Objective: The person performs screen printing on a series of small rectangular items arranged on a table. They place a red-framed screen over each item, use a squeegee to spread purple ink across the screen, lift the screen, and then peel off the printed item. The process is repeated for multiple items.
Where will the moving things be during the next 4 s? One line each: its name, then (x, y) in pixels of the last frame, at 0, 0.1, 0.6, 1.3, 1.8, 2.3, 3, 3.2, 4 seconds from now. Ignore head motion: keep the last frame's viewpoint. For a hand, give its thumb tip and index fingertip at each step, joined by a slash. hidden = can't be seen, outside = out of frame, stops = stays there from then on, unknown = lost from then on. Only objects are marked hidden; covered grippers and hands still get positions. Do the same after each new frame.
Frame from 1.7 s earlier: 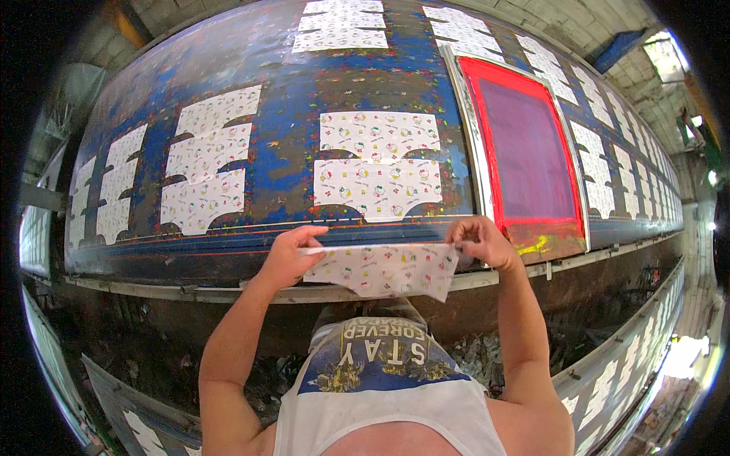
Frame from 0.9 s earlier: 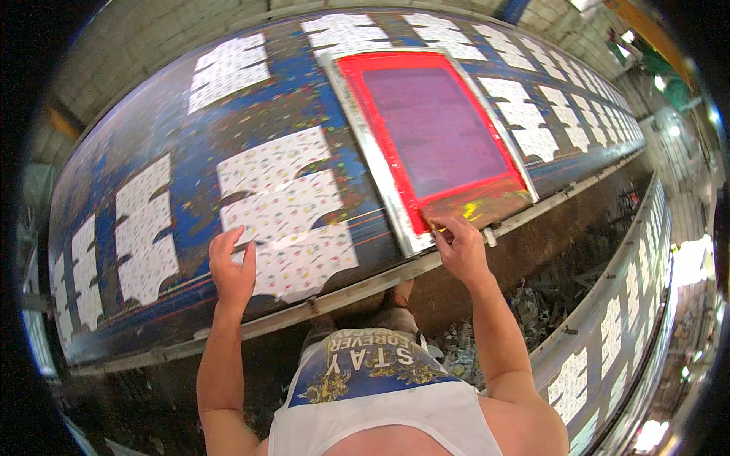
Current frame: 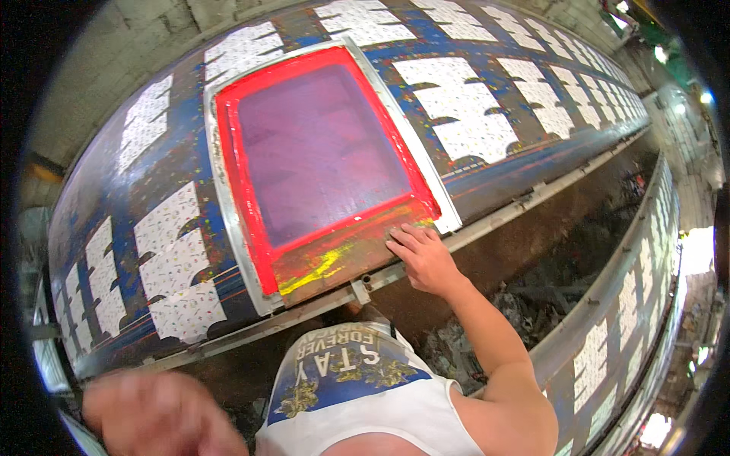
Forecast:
red-bordered printing screen: (323, 165) (323, 165) (323, 157) (318, 156) (314, 156) (309, 151) (308, 155) (312, 155) (323, 152)
wooden squeegee: (348, 255) (349, 251) (351, 236) (348, 214) (301, 104) (301, 106) (299, 88) (308, 118) (364, 239)
left hand: (154, 412)/(143, 432) (204, 241)/(188, 223) (243, 202)/(228, 192) (244, 206)/(233, 196) (238, 213)/(228, 203) (238, 215)/(227, 205) (238, 213)/(228, 204) (237, 210)/(228, 201) (243, 199)/(226, 191)
right hand: (410, 267)/(390, 242) (408, 261)/(391, 243) (379, 232)/(352, 219) (357, 212)/(337, 200) (310, 98)/(297, 98) (309, 99)/(297, 97) (304, 85)/(299, 86) (317, 113)/(307, 112) (379, 249)/(351, 238)

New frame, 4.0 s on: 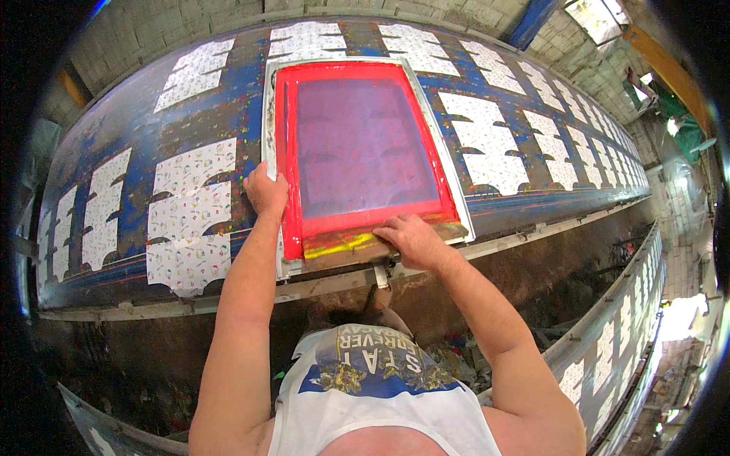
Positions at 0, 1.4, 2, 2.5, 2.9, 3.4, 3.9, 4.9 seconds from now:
red-bordered printing screen: (363, 154) (361, 154) (417, 134) (475, 146) (481, 150) stops
wooden squeegee: (382, 241) (492, 235) (492, 235) (492, 235) (492, 235) (492, 235) (506, 222) (493, 166)
left hand: (278, 173)/(264, 161) (263, 188)/(255, 178) (318, 153)/(313, 146) (412, 160)/(409, 154) (422, 164)/(418, 160) (429, 159)/(410, 149) (434, 154)/(429, 136) (431, 152)/(430, 139)
right hand: (401, 248)/(379, 231) (456, 205)/(455, 193) (501, 185)/(500, 175) (539, 192)/(537, 185) (543, 195)/(540, 187) (541, 209)/(540, 192) (534, 218)/(524, 203) (510, 165)/(500, 153)

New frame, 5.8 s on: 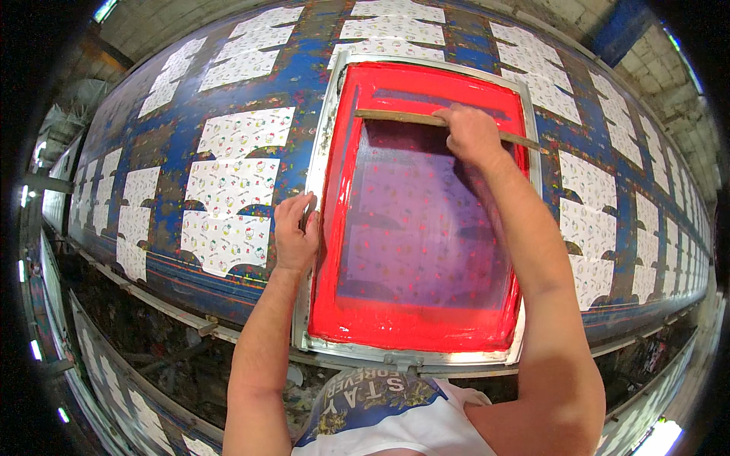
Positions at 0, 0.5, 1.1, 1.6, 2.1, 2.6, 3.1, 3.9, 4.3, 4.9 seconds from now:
red-bordered printing screen: (424, 211) (423, 211) (428, 215) (436, 212) (430, 204) (432, 217) (442, 220) (556, 232) (576, 240) (579, 246)
wooden squeegee: (445, 123) (444, 103) (439, 237) (419, 340) (420, 353) stops
left hand: (312, 214)/(310, 195) (313, 215)/(310, 196) (318, 205)/(312, 189) (324, 203)/(320, 192) (312, 216)/(302, 198) (307, 224)/(298, 206) (305, 226)/(299, 213) (459, 236)/(457, 229) (507, 249)/(506, 243) (513, 253)/(512, 251)
right hand: (456, 129)/(437, 114) (459, 109)/(443, 99) (452, 250)/(435, 230) (430, 350)/(416, 331) (466, 369)/(454, 352) (514, 316)/(521, 296) (520, 321)/(525, 304) (602, 306)/(604, 295) (615, 310)/(616, 299) (596, 341)/(604, 325)

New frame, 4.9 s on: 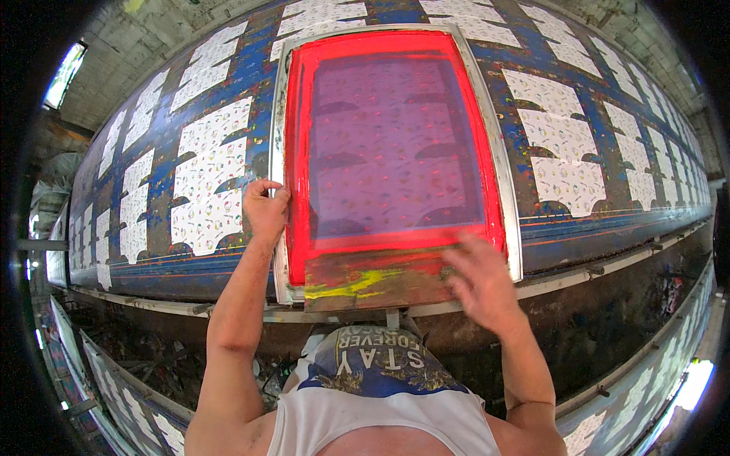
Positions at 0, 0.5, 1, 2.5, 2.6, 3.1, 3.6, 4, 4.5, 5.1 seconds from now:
red-bordered printing screen: (391, 157) (397, 152) (395, 152) (382, 152) (380, 155) (385, 162) (391, 133) stops
wooden squeegee: (390, 279) (399, 266) (403, 275) (378, 58) (379, 57) (386, 100) (404, 254) (397, 275) (421, 281) (421, 281)
left hand: (284, 191)/(278, 189) (294, 188)/(288, 181) (298, 184)/(283, 168) (273, 194)/(273, 182) (273, 194)/(274, 183) (274, 192)/(271, 180) (261, 252)/(257, 241) outside (203, 414)/(187, 410) (179, 390)/(167, 381)
right hand: (457, 280)/(455, 251) (418, 282)/(395, 258) (419, 290)/(399, 265) (390, 60)/(373, 54) (389, 58)/(373, 53) (399, 103)/(385, 100) (425, 262)/(399, 244) (432, 300)/(402, 270) (290, 314)/(266, 303) (214, 280)/(212, 277)

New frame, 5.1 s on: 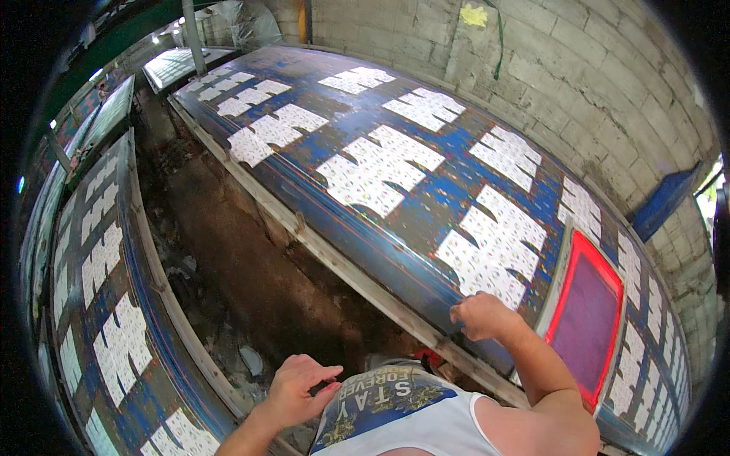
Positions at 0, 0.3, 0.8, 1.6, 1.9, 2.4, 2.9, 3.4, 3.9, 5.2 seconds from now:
white patterned fabric piece: (406, 148) (406, 148) (406, 148) (406, 148) (406, 148) (404, 152) (405, 153) (396, 132) (333, 168) (323, 189)
left hand: (337, 387)/(342, 370) (302, 324)/(304, 305) (267, 239)/(274, 225) (310, 174)/(309, 155) (308, 173)/(307, 155) (308, 173)/(307, 155) (308, 173)/(307, 156) (310, 172)/(309, 154) (309, 160)/(335, 174) (329, 207)/(368, 223)
right hand: (472, 326)/(462, 320) (425, 292)/(422, 288) (415, 290)/(414, 285) (441, 192)/(443, 195) (450, 166)/(451, 168) (449, 167)/(452, 170) (450, 168)/(451, 169) (420, 147)/(420, 148) (354, 127)/(353, 133) (374, 161)/(385, 172)

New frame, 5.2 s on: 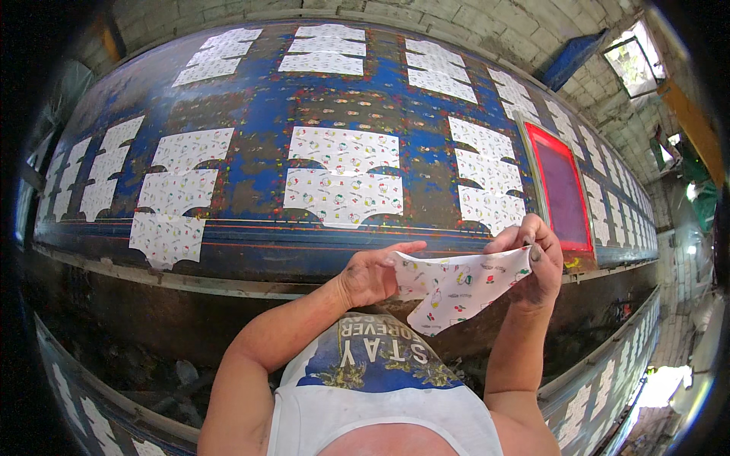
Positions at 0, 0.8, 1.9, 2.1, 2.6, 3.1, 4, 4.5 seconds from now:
white patterned fabric piece: (456, 285) (338, 250) (342, 245) stops
white patterned fabric piece: (481, 138) (481, 138) (481, 138) (481, 138) (481, 138) (481, 138) (464, 148) (470, 143)
left hand: (391, 264)/(424, 245) (283, 243)/(284, 221) (274, 232)/(266, 214) (336, 239)/(332, 218) (443, 239)/(439, 241) (437, 250)/(431, 252) (427, 254)/(425, 255) (431, 256)/(426, 254)
right hand: (533, 248)/(526, 240) (416, 232)/(415, 235) (457, 249)/(456, 239) (471, 245)/(467, 234) (519, 209)/(517, 198) (512, 161)/(514, 161) (505, 141)/(504, 141) (498, 138)/(496, 139)

